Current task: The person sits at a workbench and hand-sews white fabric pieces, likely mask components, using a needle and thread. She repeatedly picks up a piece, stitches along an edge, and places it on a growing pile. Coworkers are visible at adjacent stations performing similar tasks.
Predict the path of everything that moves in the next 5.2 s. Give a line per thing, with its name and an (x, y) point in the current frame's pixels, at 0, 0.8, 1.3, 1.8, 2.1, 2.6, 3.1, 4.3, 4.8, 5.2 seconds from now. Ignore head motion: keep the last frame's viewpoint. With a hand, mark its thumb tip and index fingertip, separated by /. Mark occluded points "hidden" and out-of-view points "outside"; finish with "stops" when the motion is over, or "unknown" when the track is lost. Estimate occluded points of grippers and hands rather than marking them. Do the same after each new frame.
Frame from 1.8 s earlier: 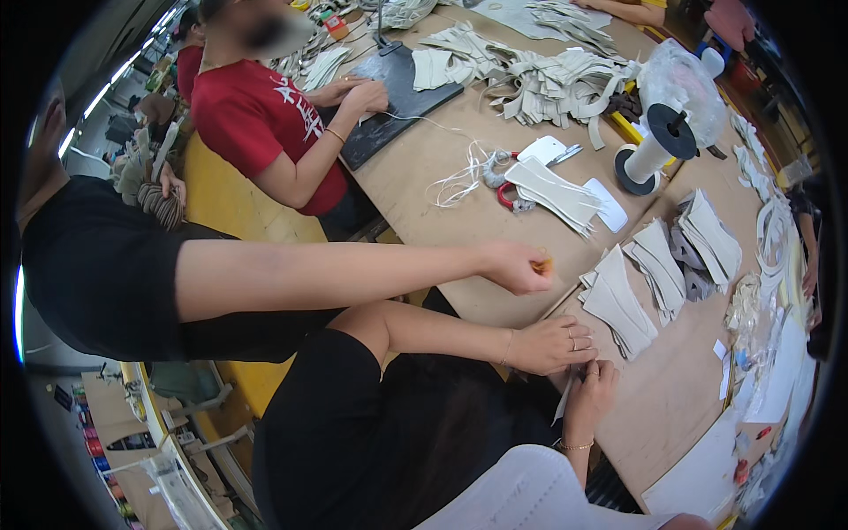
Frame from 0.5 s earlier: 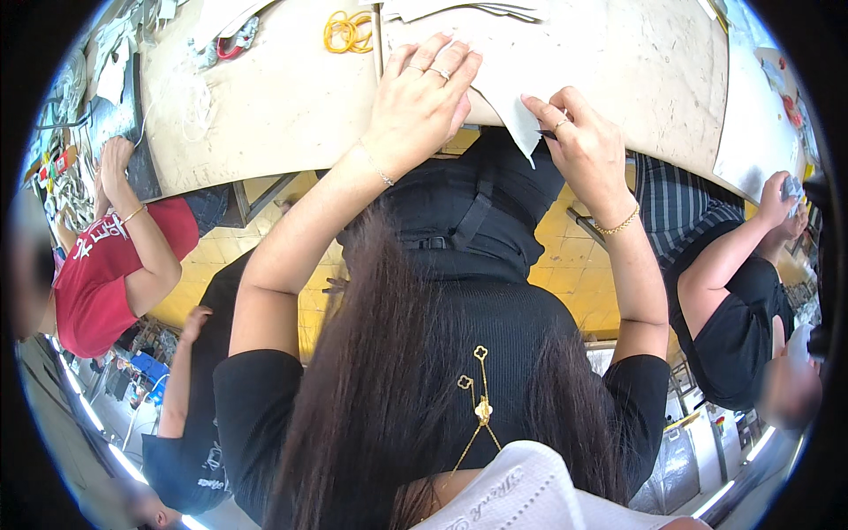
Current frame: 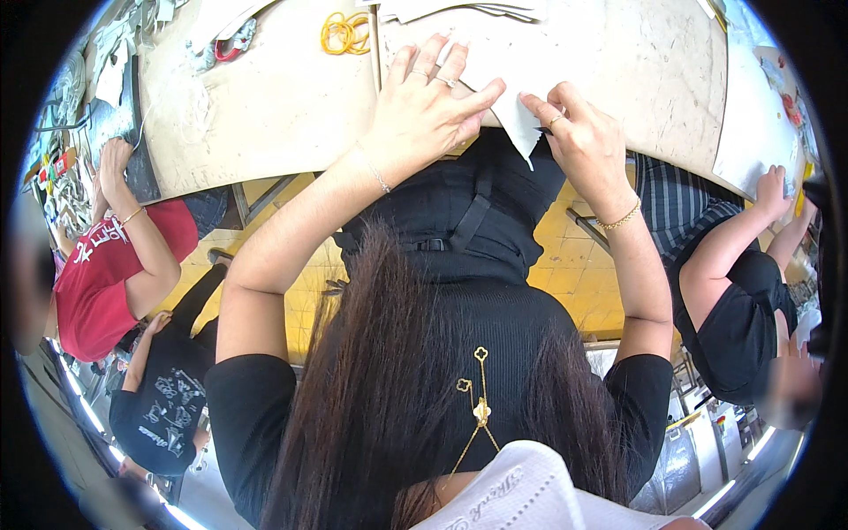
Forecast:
white fabric piece: (501, 79) (518, 92) (497, 88) (469, 84) (461, 87) (476, 97) outside outside stops
dark thread snips: (545, 130) (576, 128) (594, 127) (577, 66) (547, 97) (533, 73) (586, 67) (569, 52) (580, 52) (579, 52)
thin white tape strip: hidden hidden hidden (571, 156) (508, 66) (493, 64) (563, 134) (566, 138) (572, 123) (572, 123)
bunch of yellow rubber bands: (344, 33) (344, 33) (344, 33) (344, 33) (344, 33) (344, 33) (344, 33) (357, 41) (211, 54) (154, 44)
left hand: (471, 111)/(501, 83) (481, 112)/(513, 81) (528, 110)/(524, 106) (467, 68)/(454, 64) (463, 69)/(447, 70) (468, 82)/(454, 82) outside (362, 39)/(360, 37) (218, 37)/(220, 33) (157, 37)/(158, 41)
right hand: (549, 121)/(526, 97) (580, 137)/(556, 115) (584, 125)/(568, 97) (541, 77)/(568, 47) (540, 99)/(542, 65) (523, 71)/(524, 52) (569, 64)/(576, 47) (542, 49)/(548, 31) (557, 44)/(567, 28) (558, 46)/(568, 30)

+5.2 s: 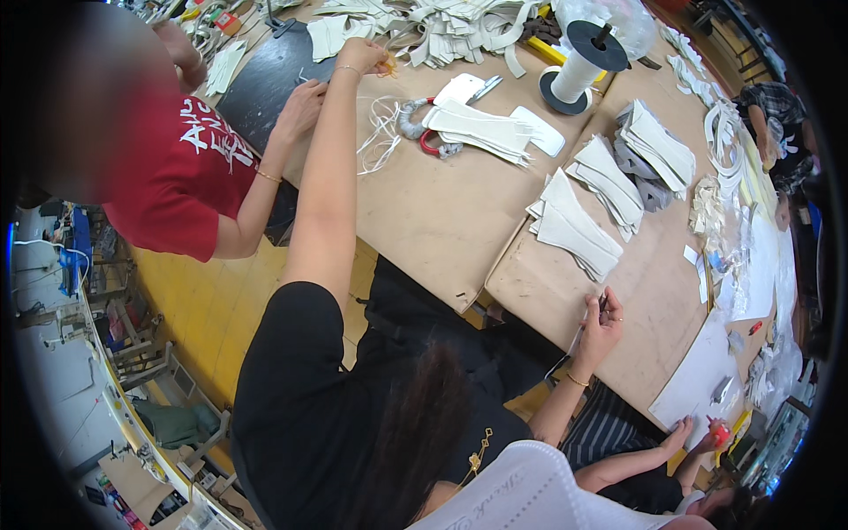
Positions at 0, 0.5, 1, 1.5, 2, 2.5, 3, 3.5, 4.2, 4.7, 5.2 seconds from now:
white fabric piece: hidden hidden hidden hidden (587, 234) (580, 230) (587, 233) (569, 220) (537, 297) (541, 289) (533, 288)
dark thread snips: (603, 305) (601, 307) (603, 317) (626, 301) (582, 311) (645, 373) (626, 291) (617, 272) (582, 345) (575, 319) (556, 258)
thin white tape strip: (571, 347) (571, 346) (598, 283) (568, 314) (554, 353) (692, 390) (611, 324) (595, 323) (610, 325) (566, 351) (531, 257)
bunch of yellow rubber bands: (387, 62) (371, 73) stops
left hand: (386, 55)/(382, 58) (369, 47)/(360, 44) (583, 296)/(591, 277) (593, 269)/(584, 281) (570, 289)/(586, 275) (558, 230)/(568, 208) (552, 229)/(563, 218) (535, 281)/(540, 275) (515, 292)/(527, 278) (514, 290)/(528, 271) (510, 279)/(523, 263)
right hand: (593, 296)/(605, 288) (592, 298)/(604, 289) (602, 277)/(609, 259) (645, 267)/(644, 246) (554, 298)/(557, 286) (669, 373)/(672, 372) (626, 252)/(616, 254) (602, 249)/(603, 257) (596, 324)/(590, 330) (578, 276)/(574, 287) (537, 254)/(534, 263)

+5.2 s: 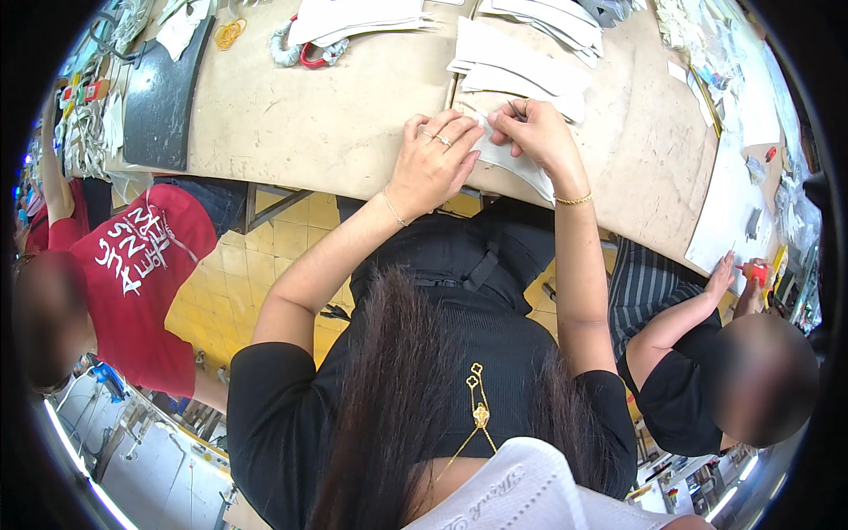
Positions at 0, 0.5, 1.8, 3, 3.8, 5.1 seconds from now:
white fabric piece: (504, 156) (506, 157) (515, 160) (516, 157) (554, 193) (557, 191)
dark thread snips: (518, 114) (521, 120) (564, 174) (584, 192) (607, 205) (586, 207)
thin white tape strip: (488, 123) (492, 125) (539, 166) (562, 185) (592, 189) (588, 180)
left hand: (473, 156)/(480, 133) (471, 157)/(479, 135) (491, 174)/(520, 149) (518, 202)/(553, 179) (550, 174)/(576, 156) (555, 173)/(578, 149)
right hand: (492, 117)/(495, 128) (498, 123)/(499, 134) (542, 167)/(552, 180) (566, 185)/(577, 193) (594, 194)/(599, 186) (592, 204)/(594, 183)

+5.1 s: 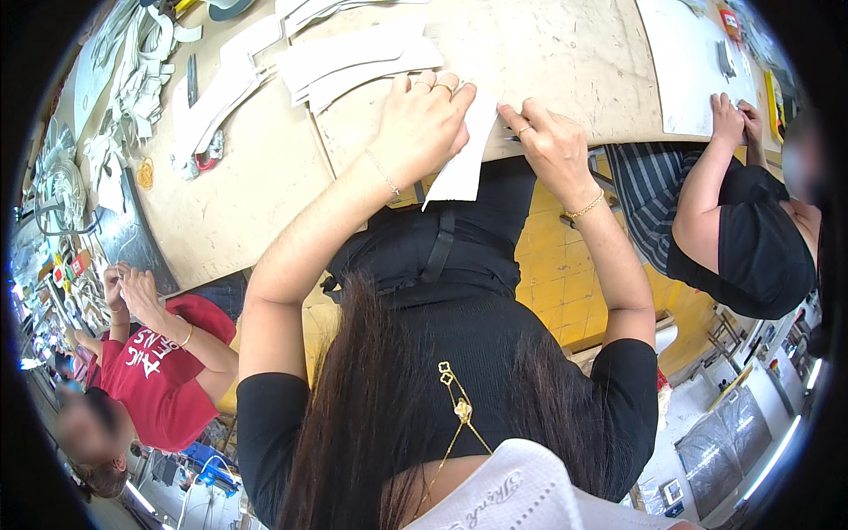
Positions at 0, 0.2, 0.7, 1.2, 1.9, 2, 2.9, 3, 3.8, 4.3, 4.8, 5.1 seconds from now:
white fabric piece: (470, 139) (468, 148) (441, 147) (439, 148) (422, 137) (418, 133) (433, 143) (435, 143) (435, 145) (439, 166) (425, 176) (380, 154)
dark thread snips: (514, 136) (510, 131) (420, 96) (451, 128) (443, 150) (442, 150) (483, 173) (486, 176) (506, 174) (507, 178) (493, 157) (507, 136)
thin white tape strip: (500, 109) (502, 107) (406, 100) (423, 115) (428, 124) (427, 123) (461, 148) (465, 150) (473, 149) (478, 156) (455, 153) (471, 157)
left hand: (458, 123)/(467, 86) (479, 126)/(498, 96) (407, 146)/(397, 113) (411, 143)/(407, 114) (400, 135)/(394, 100) (385, 132)/(382, 97) (395, 159)/(412, 117) (400, 161)/(422, 122) (449, 159)/(455, 129) (435, 155)/(431, 153) (426, 165)/(420, 162) (366, 143)/(362, 143)
right hand: (519, 130)/(507, 108) (517, 130)/(506, 109) (418, 99)/(413, 87) (445, 127)/(437, 112) (454, 143)/(432, 122) (451, 143)/(431, 122) (491, 162)/(466, 148) (494, 166)/(469, 151) (501, 171)/(483, 153) (504, 183)/(510, 161) (478, 153)/(487, 138) (488, 134)/(495, 125)

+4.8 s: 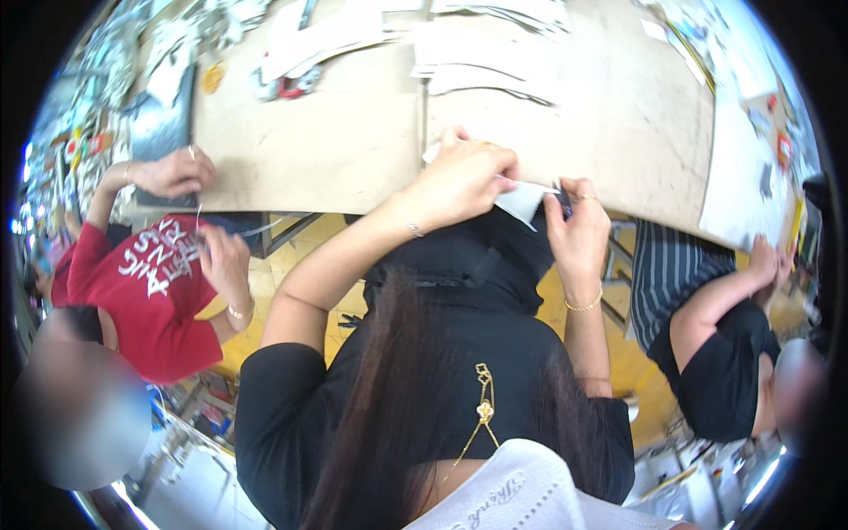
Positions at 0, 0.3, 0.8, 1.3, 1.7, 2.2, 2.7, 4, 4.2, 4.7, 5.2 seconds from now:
white fabric piece: (504, 195) (471, 159) hidden hidden hidden hidden hidden hidden hidden hidden hidden
dark thread snips: (563, 201) (580, 188) (569, 135) hidden hidden hidden (502, 209) (578, 402) (585, 423) hidden hidden
thin white tape strip: (535, 185) (551, 195) (582, 216) (541, 210) (523, 212) (521, 207) (466, 213) (536, 259) (482, 303) (528, 200) (458, 151)
left hand: (509, 186)/(504, 181) (464, 144)/(458, 142) (553, 179)/(560, 154) (469, 174)/(478, 181) (435, 189)/(446, 194) (414, 176)/(429, 184) (417, 198)/(432, 203) outside unknown
right hand: (552, 193)/(564, 183) (566, 181)/(574, 175) (549, 137)/(553, 114) (595, 225)/(597, 220) (569, 210)/(569, 198) (570, 215)/(573, 203) (501, 213)/(489, 196) (597, 401)/(594, 404) (599, 416)/(597, 416) (580, 239)/(582, 225) (608, 284)/(608, 291)

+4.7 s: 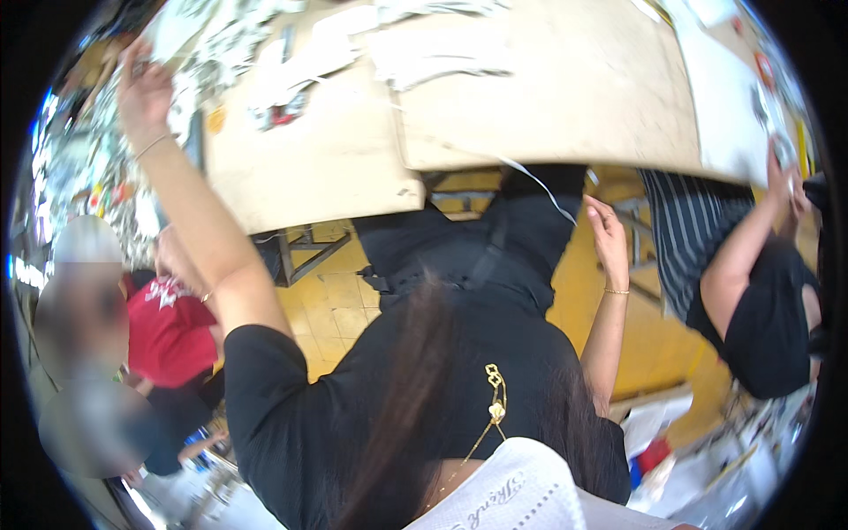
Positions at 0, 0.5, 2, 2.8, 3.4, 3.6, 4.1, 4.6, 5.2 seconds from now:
dark thread snips: hidden hidden (599, 124) (587, 125) (587, 127) (584, 126) (566, 127) (550, 104) (554, 108)
thin white tape strip: (510, 164) (433, 134) (561, 200) (569, 199) (570, 192) (570, 188) (566, 169) (516, 68) (523, 71)
bunch of yellow rubber bands: hidden hidden (263, 307) (263, 307) (250, 145) (249, 148) (352, 67) outside (641, 44)
left hand: (125, 63)/(141, 44) (162, 68)/(182, 57) (472, 66)/(459, 44) (422, 121)/(407, 90) (264, 130)/(244, 146) (256, 138)/(244, 148) (207, 151)/(205, 164) outside (678, 23)/outside
right hand: (589, 210)/(589, 197) (630, 253)/(632, 262) (603, 85)/(591, 74) (582, 87)/(572, 84) (575, 90)/(570, 88) (571, 91)/(567, 90) (548, 92)/(542, 93) (529, 92)/(522, 92) (531, 94)/(524, 95)

